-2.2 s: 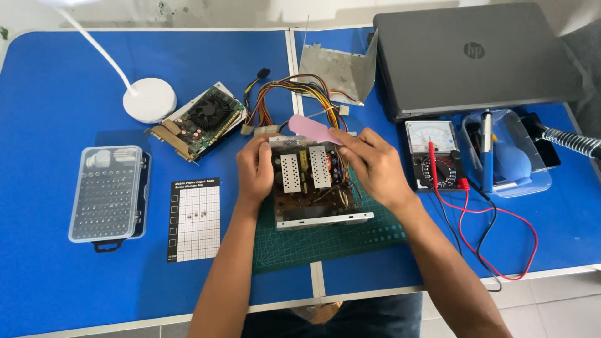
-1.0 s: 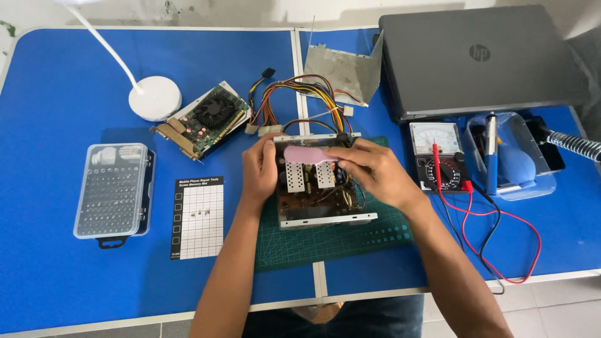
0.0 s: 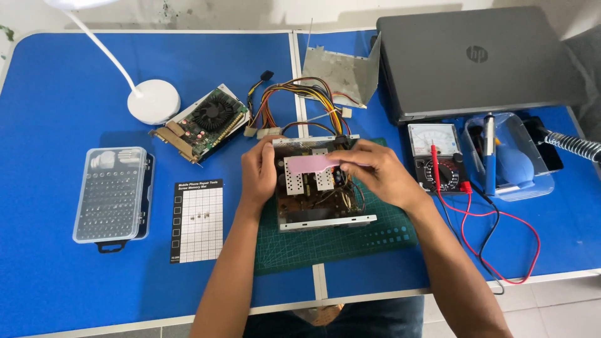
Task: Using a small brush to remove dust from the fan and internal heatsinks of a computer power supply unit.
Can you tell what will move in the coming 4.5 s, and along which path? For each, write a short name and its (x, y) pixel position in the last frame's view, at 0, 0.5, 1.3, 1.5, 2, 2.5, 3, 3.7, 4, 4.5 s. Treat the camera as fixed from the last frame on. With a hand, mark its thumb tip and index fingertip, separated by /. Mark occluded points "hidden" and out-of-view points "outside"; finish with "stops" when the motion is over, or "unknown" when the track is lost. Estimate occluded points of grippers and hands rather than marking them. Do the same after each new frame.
small pink brush: (318, 163) (317, 170) (321, 181) (321, 166) (320, 180) (321, 187) (328, 179) (319, 186) (322, 173) (324, 176)
right hand: (342, 165)/(325, 155) (340, 171)/(321, 161) (339, 174)/(326, 168) (339, 166)/(326, 158) (339, 174)/(325, 168) (336, 186)/(322, 173) (342, 180)/(331, 170) (333, 187)/(320, 177) (336, 175)/(326, 166) (339, 177)/(328, 167)

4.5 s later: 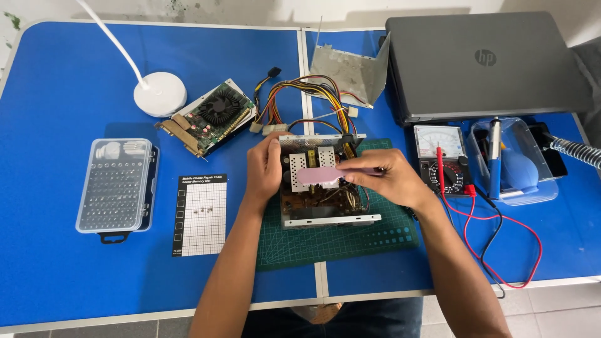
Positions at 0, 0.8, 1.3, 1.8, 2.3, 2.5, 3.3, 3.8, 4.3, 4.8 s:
small pink brush: (331, 174) (328, 179) (329, 178) (332, 170) (330, 164) stops
left hand: (271, 142)/(295, 138) (270, 142)/(295, 138) (272, 139)/(297, 136) (270, 142)/(296, 137) (271, 141)/(294, 138) (272, 137)/(292, 150) (273, 139)/(294, 144) (274, 142)/(291, 135) (273, 141)/(291, 138) (272, 141)/(293, 140)
right hand: (345, 175)/(335, 166) (343, 177)/(332, 168) (344, 174)/(333, 166) (346, 167)/(335, 160) (344, 164)/(335, 156) (341, 164)/(332, 156) stops

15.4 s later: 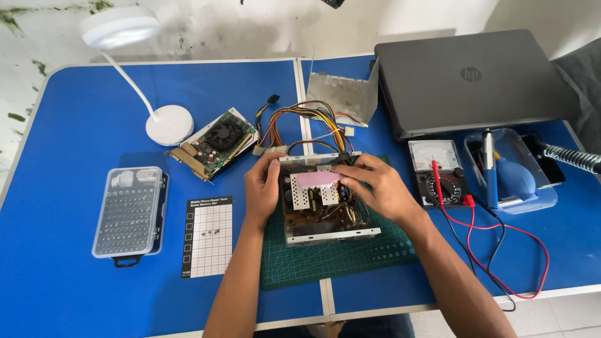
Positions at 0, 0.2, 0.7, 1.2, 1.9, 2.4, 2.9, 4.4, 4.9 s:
small pink brush: (329, 178) (328, 178) (328, 178) (327, 178) (327, 184) (334, 197) (336, 184) (334, 195) (335, 194)
right hand: (342, 177)/(332, 169) (342, 177)/(334, 169) (340, 178)/(331, 169) (341, 178)/(330, 168) (340, 180)/(329, 174) (338, 187)/(340, 189) (345, 174)/(355, 181) (342, 179)/(353, 190) (344, 177)/(358, 193)

